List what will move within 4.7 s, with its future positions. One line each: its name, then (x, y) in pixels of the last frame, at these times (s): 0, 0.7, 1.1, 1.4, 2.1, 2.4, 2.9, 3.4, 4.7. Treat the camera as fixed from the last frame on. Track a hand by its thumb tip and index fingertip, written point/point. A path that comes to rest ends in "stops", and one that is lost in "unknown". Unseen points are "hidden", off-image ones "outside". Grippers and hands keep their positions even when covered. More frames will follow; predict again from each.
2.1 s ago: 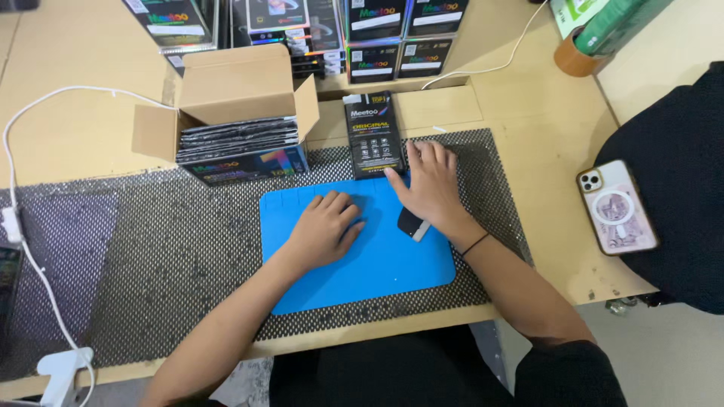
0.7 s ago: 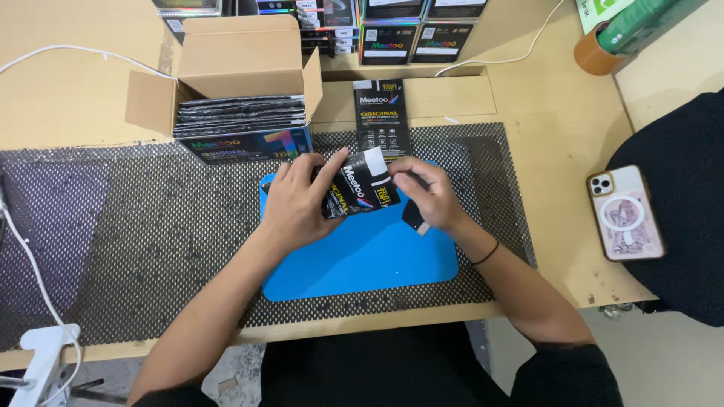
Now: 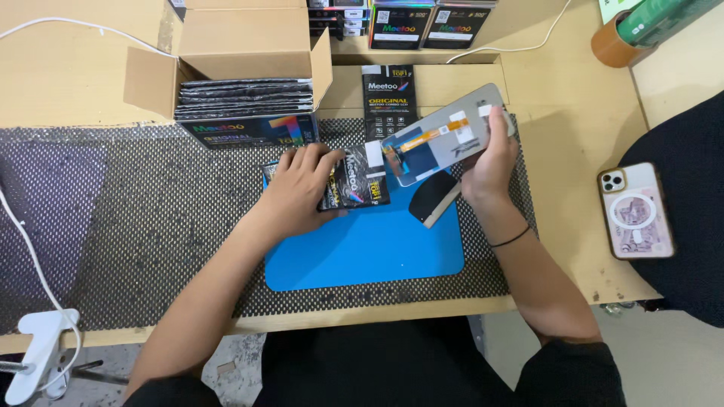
phone LCD screen with flex cable: (445, 135) (376, 177) (383, 138) (381, 132) (388, 131) (387, 132) (384, 136) (384, 138) (391, 132)
left hand: (337, 215)/(341, 152) (359, 190)/(363, 165) (374, 205)/(369, 181) (391, 216)/(392, 214) (368, 208)/(388, 225) (375, 209)/(391, 225) (381, 218)/(381, 214) (386, 216)/(383, 205) (366, 208)/(389, 220)
right hand: (496, 108)/(478, 115) (387, 187)/(381, 186) (392, 191)/(387, 200) (403, 180)/(391, 192) (406, 179)/(395, 194) (405, 180)/(394, 195) (398, 189)/(388, 199) (392, 193)/(386, 205) (403, 180)/(389, 183)

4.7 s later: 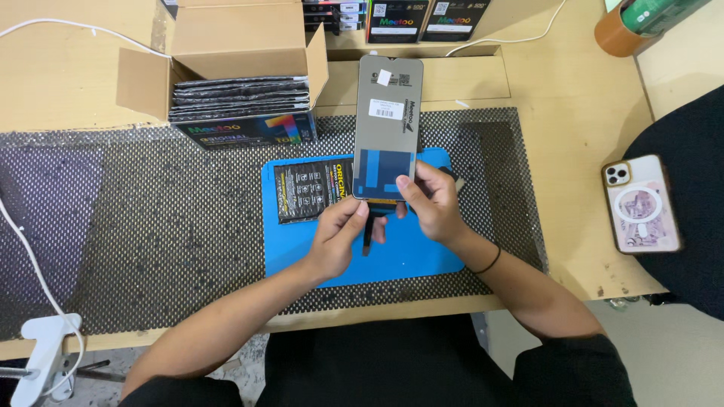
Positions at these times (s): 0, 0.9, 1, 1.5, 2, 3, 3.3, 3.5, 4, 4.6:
phone LCD screen with flex cable: (388, 129) (379, 139) (379, 138) (381, 136) (376, 140) (385, 131) (390, 126) (411, 108) (434, 90) (412, 104)
left hand: (364, 207)/(388, 219) (389, 217)/(387, 210) (388, 218)/(387, 211) (390, 216)/(390, 205) (389, 215)/(388, 210) (370, 209)/(391, 218) (384, 217)/(396, 206) (392, 224)/(392, 191) (407, 253)/(408, 240) (408, 270)/(408, 266)
right hand: (401, 178)/(388, 181) (390, 191)/(383, 200) (389, 190)/(383, 201) (392, 187)/(384, 201) (392, 188)/(385, 201) (402, 181)/(390, 189) (408, 175)/(401, 190) (426, 158)/(418, 176) (445, 137)/(437, 153) (426, 147)/(419, 163)

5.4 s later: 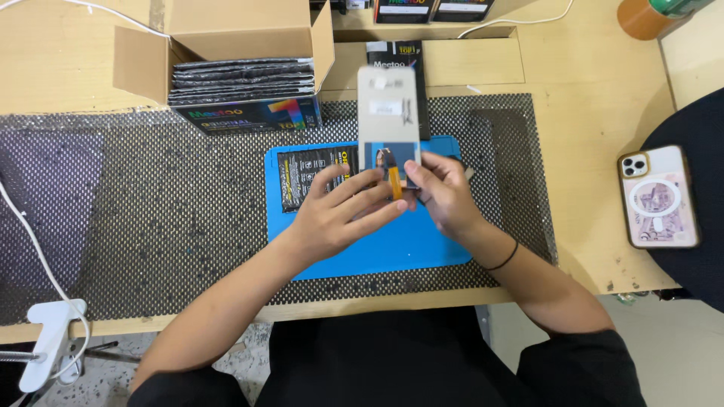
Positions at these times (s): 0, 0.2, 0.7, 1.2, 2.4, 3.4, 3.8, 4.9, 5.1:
phone LCD screen with flex cable: (388, 130) (368, 166) (373, 186) (379, 173) (400, 133) (336, 105) (358, 111) (370, 121) (373, 122)
clear printed protective film: hidden hidden hidden hidden (400, 133) (408, 167) (424, 178) (419, 181) (411, 182)
left hand: (388, 199)/(410, 203) (384, 202)/(403, 213) (383, 207)/(384, 203) (378, 195)/(392, 195) (370, 180)/(364, 157) (366, 176)/(332, 138) (371, 187)/(341, 136) (372, 191)/(350, 151) (373, 191)/(351, 148)
right hand: (405, 161)/(405, 178) (396, 187)/(387, 202) (400, 190)/(384, 222) (404, 184)/(383, 216) (459, 113)/(463, 100) (475, 163)/(475, 163) (510, 157)/(503, 153) (492, 163)/(483, 161) (472, 182)/(475, 171)

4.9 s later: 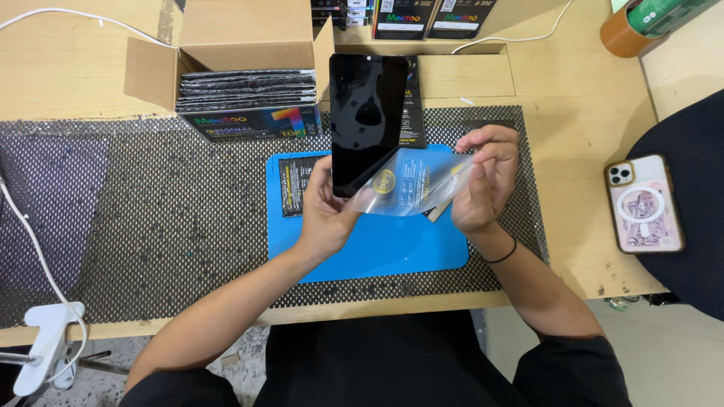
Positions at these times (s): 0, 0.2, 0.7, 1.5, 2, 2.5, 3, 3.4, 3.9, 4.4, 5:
phone LCD screen with flex cable: (368, 127) (370, 127) (376, 172) (348, 179) (345, 178) (347, 182) (336, 180) (334, 192) (357, 196) (377, 206) (373, 205)
clear printed protective film: (414, 182) (407, 183) (406, 242) (325, 286) (321, 295) (318, 302) (338, 296) (402, 256) (427, 264) (426, 269) (423, 268)
left hand: (370, 194)/(348, 155) (371, 193)/(350, 152) (373, 245)/(351, 199) (354, 251)/(319, 215) (353, 257)/(330, 206) (340, 284)/(333, 211) (350, 250)/(326, 211) (357, 258)/(308, 206) (361, 271)/(319, 215) (370, 273)/(342, 219) (368, 271)/(340, 218)
right hand: (483, 164)/(474, 163) (465, 182)/(467, 173) (445, 273)/(451, 266) (291, 363)/(269, 354) (296, 371)/(282, 369) (297, 369)/(289, 370) (368, 360)/(358, 357) (476, 256)/(474, 254) (498, 249)/(496, 246) (498, 260)/(494, 256) (494, 257)/(491, 253)

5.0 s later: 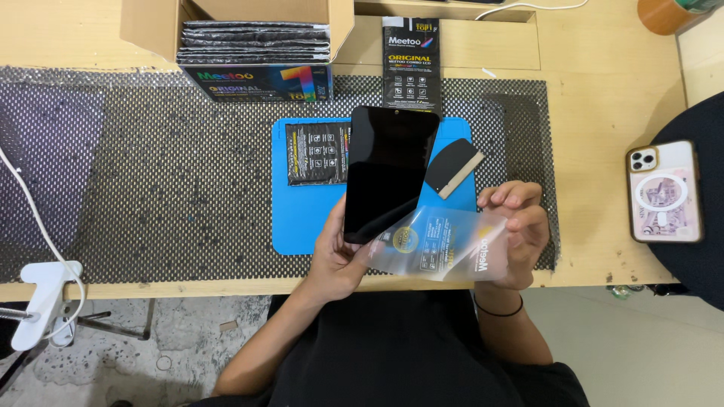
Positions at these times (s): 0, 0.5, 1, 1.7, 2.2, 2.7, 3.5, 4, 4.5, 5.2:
black Meetoo pouch: (337, 154) (337, 154) (337, 154) (337, 154) (337, 154) (337, 154) (337, 154) (373, 168) (401, 196) (393, 198)
phone LCD screen with flex cable: (388, 175) (379, 171) (375, 160) (385, 164) (368, 158) (386, 169) (417, 172) (428, 145) (396, 189) (392, 196)
clear printed protective film: (436, 244) (432, 244) (417, 221) (401, 174) (374, 156) (388, 166) (417, 172) (429, 145) (397, 189) (392, 195)
left hand: (379, 245)/(352, 187) (377, 245)/(344, 182) (373, 225)/(340, 172) (382, 228)/(355, 177) (372, 217)/(339, 169) (381, 229)/(358, 177) (401, 238)/(397, 183) (368, 180)/(358, 152) (368, 215)/(374, 192) (366, 194)/(363, 172)
right hand: (513, 236)/(509, 231) (510, 237)/(507, 234) (487, 226)/(490, 227) (453, 114)/(447, 111) (421, 188)/(415, 179) (404, 200)/(392, 201) (442, 151)/(428, 128) (462, 130)/(474, 96) (409, 160)/(405, 134) (416, 175)/(419, 143)

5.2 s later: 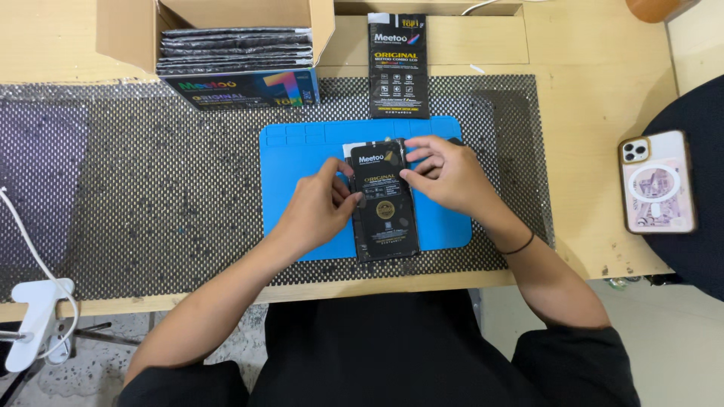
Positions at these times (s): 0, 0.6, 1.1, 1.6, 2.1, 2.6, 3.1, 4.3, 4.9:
black squeegee with pale edge: (456, 144) (454, 177) (392, 251) (390, 251) (390, 250) (388, 226) hidden (405, 158) (401, 222)
left hand: (355, 198)/(350, 175) (379, 148)/(371, 125) (393, 144)/(385, 140) (399, 143)/(392, 136) (404, 134)/(395, 133) (404, 137)/(396, 131) (399, 119)/(387, 123) (364, 206)/(369, 143) (363, 225)/(368, 144)
right hand: (405, 176)/(406, 143) (453, 186)/(453, 162) (403, 272)/(381, 257) (393, 271)/(382, 257) (390, 268)/(381, 255) (387, 240)/(380, 227) (397, 167)/(386, 171) (409, 154)/(394, 139) (399, 233)/(391, 215)

